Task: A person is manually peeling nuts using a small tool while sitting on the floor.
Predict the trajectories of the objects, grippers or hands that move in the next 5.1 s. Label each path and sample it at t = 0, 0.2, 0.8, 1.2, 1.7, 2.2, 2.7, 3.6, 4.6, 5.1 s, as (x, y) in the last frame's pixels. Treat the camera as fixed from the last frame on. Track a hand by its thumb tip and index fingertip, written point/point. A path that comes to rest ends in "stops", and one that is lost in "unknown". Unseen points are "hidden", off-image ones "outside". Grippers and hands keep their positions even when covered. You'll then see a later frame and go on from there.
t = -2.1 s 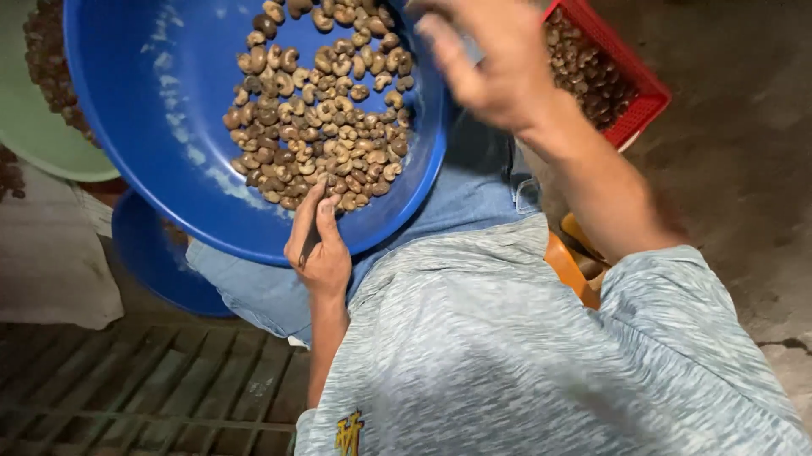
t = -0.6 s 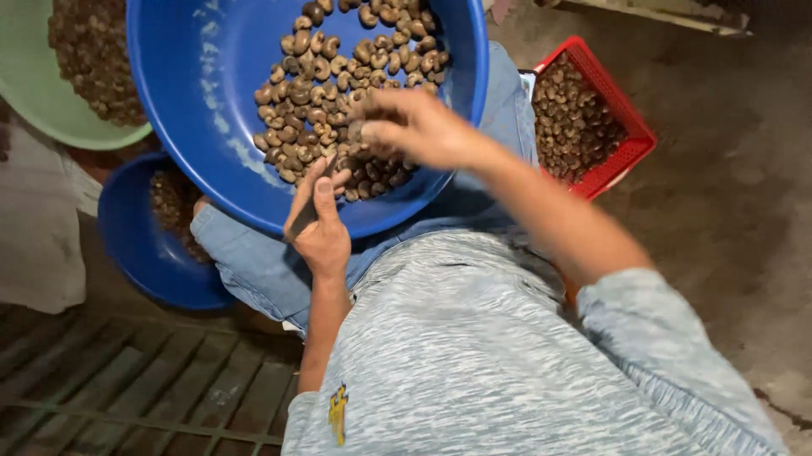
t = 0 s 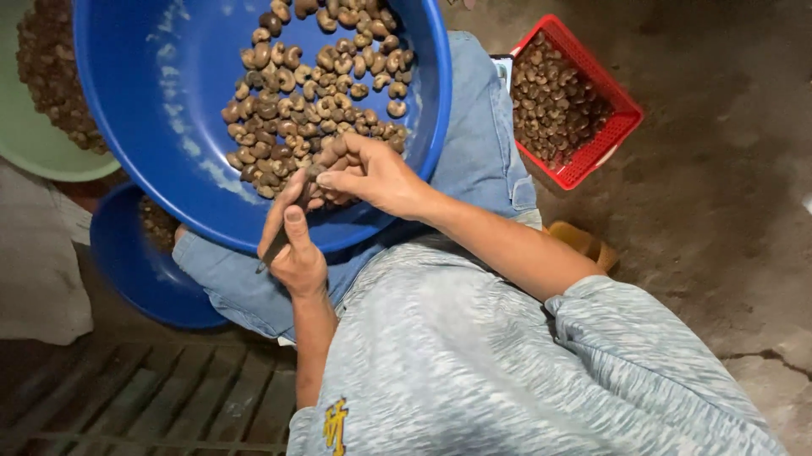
small dark peeling knife: (284, 231) (284, 235) (269, 220) (279, 220) (301, 211) (291, 214) (283, 230) (290, 233) (293, 226) (295, 222)
left hand: (292, 208)/(298, 183) (294, 209)/(303, 186) (262, 216)/(270, 191) (271, 214)/(281, 190) (295, 207)/(300, 176) (282, 211)/(290, 189) (281, 217)/(293, 195) (295, 219)/(299, 202) (301, 211)/(303, 195) (306, 205)/(307, 192)
right hand: (327, 177)/(322, 161) (325, 180)/(323, 163) (319, 183)/(314, 162) (324, 184)/(318, 167) (332, 177)/(320, 154) (334, 183)/(319, 163) (565, 62)/(572, 50) (507, 92)/(512, 67) (528, 84)/(522, 57) (525, 59)/(527, 34)

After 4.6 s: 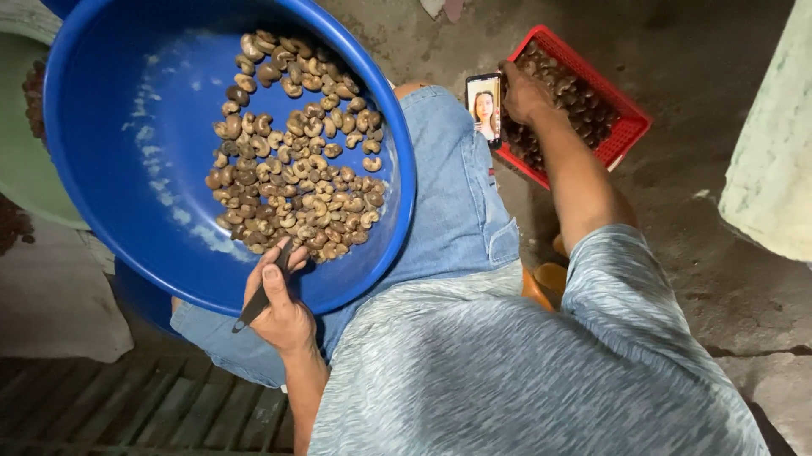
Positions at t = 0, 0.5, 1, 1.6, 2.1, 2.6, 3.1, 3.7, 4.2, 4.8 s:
small dark peeling knife: (265, 285) (267, 282) (273, 279) (263, 293) (263, 294) (268, 293) (263, 297) (266, 297) (266, 293) (264, 302)
right hand: (510, 94)/(503, 64) (503, 72)/(505, 44) (366, 77)/(343, 56) (342, 120)/(339, 112) (314, 253)/(306, 233) (298, 255)/(290, 249) (295, 256)/(288, 245) (301, 254)/(303, 232) (301, 254)/(303, 241) (300, 254)/(303, 248)

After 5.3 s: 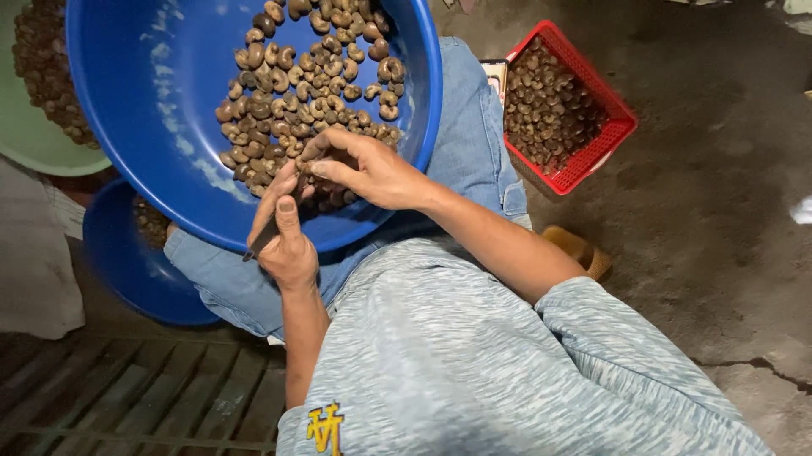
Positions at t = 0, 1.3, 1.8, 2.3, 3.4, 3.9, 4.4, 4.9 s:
small dark peeling knife: (272, 224) (268, 238) (270, 240) (276, 235) (276, 216) (292, 209) (294, 205) (296, 204)
left hand: (281, 198)/(293, 179) (283, 204)/(293, 183) (287, 204)/(297, 182) (290, 200)/(295, 177) (286, 190)/(286, 171) (299, 186)/(299, 173) (303, 182)/(302, 170) (305, 183)/(305, 170)
right hand: (317, 163)/(307, 157) (314, 174)/(301, 152) (314, 169)/(298, 151) (309, 175)/(293, 146) (552, 93)/(563, 73) (508, 104)/(516, 53) (510, 76)/(510, 59) (513, 77)/(513, 57)

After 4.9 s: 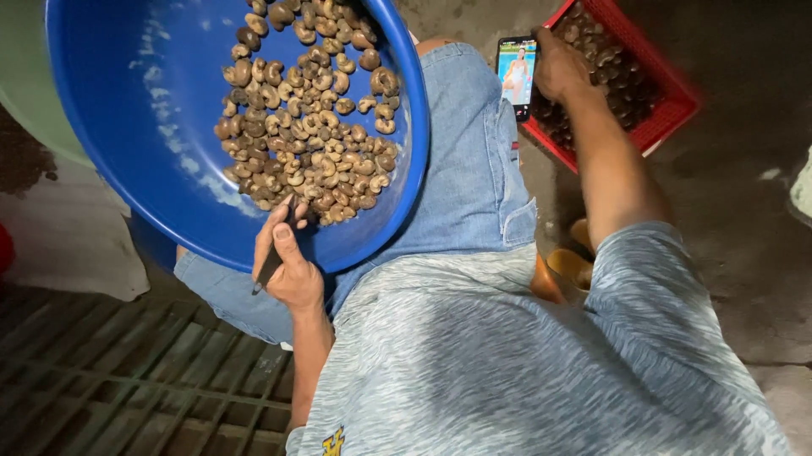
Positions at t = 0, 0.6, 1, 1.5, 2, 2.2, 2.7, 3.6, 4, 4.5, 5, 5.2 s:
small dark peeling knife: (275, 250) (273, 255) (273, 254) (271, 252) (267, 254) (263, 263) (257, 269) (261, 270) (259, 270) (258, 268) (261, 275) (262, 277)
left hand: (282, 228)/(284, 211) (281, 233)/(283, 213) (279, 231)/(282, 213) (280, 228)/(281, 209) (278, 228)/(278, 208) (274, 235)/(270, 213) (264, 241)/(264, 219) (268, 241)/(272, 217) (264, 238)/(271, 213) (263, 238)/(270, 213) (268, 243)/(272, 219) (271, 245)/(273, 222)
right hand: (536, 58)/(538, 31) (529, 83)/(532, 28) (543, 61)/(532, 26) (536, 32)/outside (312, 27)/(315, 34) (288, 84)/(279, 77) (320, 91)/(290, 73) (291, 222)/(280, 197) (304, 215)/(288, 195) (290, 213)/(267, 188) (297, 206)/(269, 176) (294, 208)/(274, 184)

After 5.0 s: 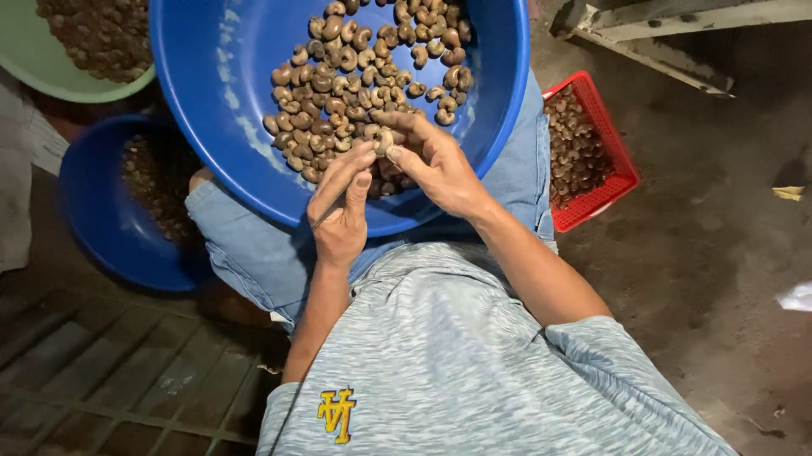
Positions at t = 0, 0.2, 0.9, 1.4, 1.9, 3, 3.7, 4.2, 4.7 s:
right hand: (395, 147)/(380, 112) (395, 146)/(380, 121) (384, 159)/(373, 134) (388, 152)/(378, 130) (392, 145)/(386, 116) (384, 159)/(368, 130) (389, 148)/(369, 141) (396, 140)/(375, 140) (392, 144)/(371, 147)

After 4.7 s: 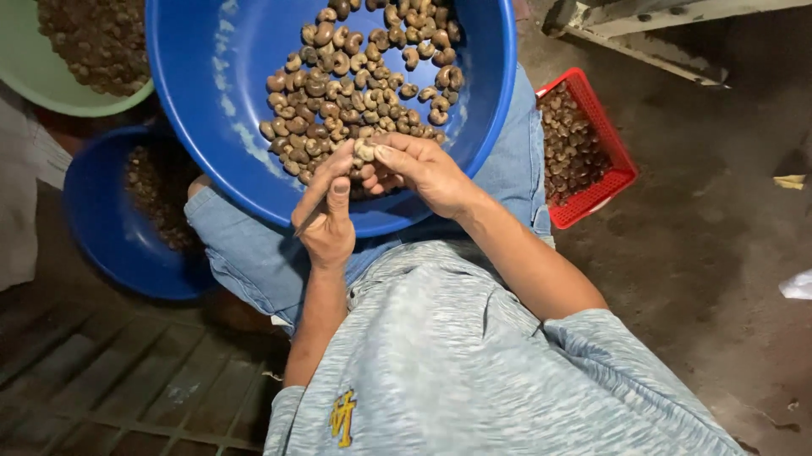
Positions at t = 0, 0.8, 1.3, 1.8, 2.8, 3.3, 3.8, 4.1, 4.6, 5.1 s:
small dark peeling knife: (318, 206) (319, 205) (324, 197) (337, 185) (330, 184) (329, 181) (325, 185) (323, 186) (328, 182) (329, 178)
pale tan cashew nut: (364, 151) (380, 143) hidden hidden hidden hidden hidden hidden hidden hidden
brown cashew nut: hidden hidden hidden hidden hidden hidden (363, 149) (367, 144) (370, 140) (369, 134)
left hand: (338, 179)/(348, 156) (332, 176)/(344, 152) (344, 171)/(349, 153) (353, 163)/(355, 146) (340, 157)/(344, 142) (339, 158)/(343, 143) (334, 160)/(340, 140) (330, 161)/(338, 143) (343, 160)/(350, 141) (343, 156)/(350, 137)
right hand: (383, 148)/(363, 152) (397, 148)/(378, 143) (624, 109)/(614, 110) (608, 121)/(620, 102) (359, 155)/(359, 152) (394, 142)/(379, 116) (370, 163)/(365, 142) (373, 152)/(371, 137) (376, 152)/(370, 129) (386, 137)/(371, 120)

